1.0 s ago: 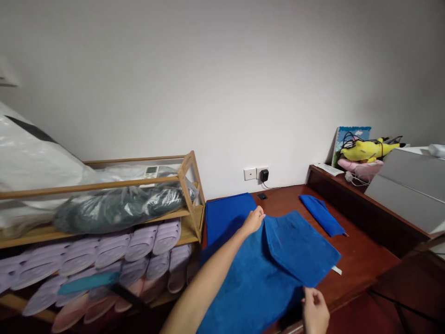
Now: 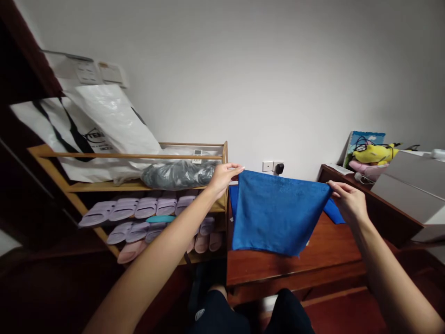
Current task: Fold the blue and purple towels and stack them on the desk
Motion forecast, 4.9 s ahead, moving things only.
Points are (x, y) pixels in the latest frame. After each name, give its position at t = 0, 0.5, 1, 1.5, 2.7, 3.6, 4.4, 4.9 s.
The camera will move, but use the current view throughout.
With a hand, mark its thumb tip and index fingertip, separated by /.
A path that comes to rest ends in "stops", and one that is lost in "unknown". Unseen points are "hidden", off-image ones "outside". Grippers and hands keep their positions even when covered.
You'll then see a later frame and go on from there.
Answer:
light blue towel: (275, 213) (266, 203) (263, 211) (262, 215) (259, 234) (256, 231) (255, 231) (257, 238)
left hand: (246, 168)/(244, 169) (234, 171)/(234, 173) (232, 176)/(231, 174) (227, 182)/(225, 184) (231, 214)/(233, 215) (230, 218)/(235, 214) (249, 222)/(248, 212) (249, 236)/(247, 222)
right hand: (330, 182)/(329, 182) (313, 179)/(313, 177) (309, 182)/(309, 179) (308, 185)/(309, 185) (289, 208)/(289, 210) (280, 213)/(279, 214) (260, 222)/(263, 213) (264, 236)/(268, 223)

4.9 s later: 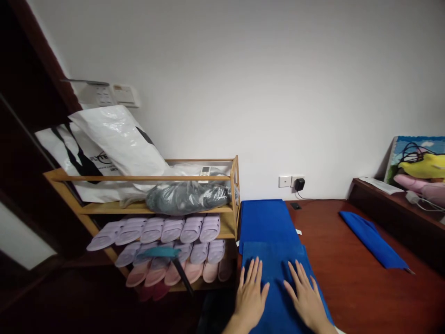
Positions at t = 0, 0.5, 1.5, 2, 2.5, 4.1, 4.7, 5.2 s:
left hand: (266, 283)/(263, 261) (265, 298)/(261, 273) unknown
right hand: (286, 284)/(290, 263) (288, 299)/(292, 276) (288, 300)/(292, 277) (288, 299)/(292, 276) (288, 298)/(291, 276) (302, 282)/(296, 272) (303, 267)/(299, 260) (306, 280)/(302, 269)

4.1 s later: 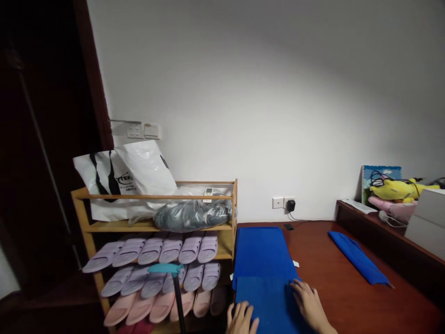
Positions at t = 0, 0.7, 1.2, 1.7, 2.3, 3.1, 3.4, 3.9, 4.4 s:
light blue towel: (270, 308) (269, 299) (269, 310) outside (282, 332) (280, 291) (276, 280) (270, 276) (266, 267)
right hand: (295, 293)/(290, 286) (297, 282)/(293, 276) (299, 293)/(296, 284) outside/(329, 331) (341, 277)/(334, 273) (321, 239)/(320, 242) (313, 235)/(312, 236) (297, 235)/(297, 234) (282, 251)/(285, 241)

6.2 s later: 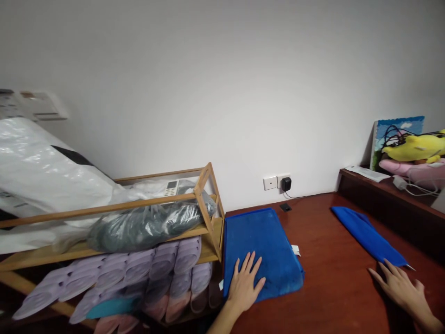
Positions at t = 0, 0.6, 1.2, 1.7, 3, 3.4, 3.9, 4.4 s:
dark purplish-blue towel: (367, 236) (370, 262) (360, 311) (349, 312) outside outside (299, 331) outside
left hand: (264, 279)/(262, 258) (260, 283)/(260, 262) outside/(287, 314) outside/(325, 322) outside/(257, 307) (248, 320)/(254, 320) outside/(315, 316) outside

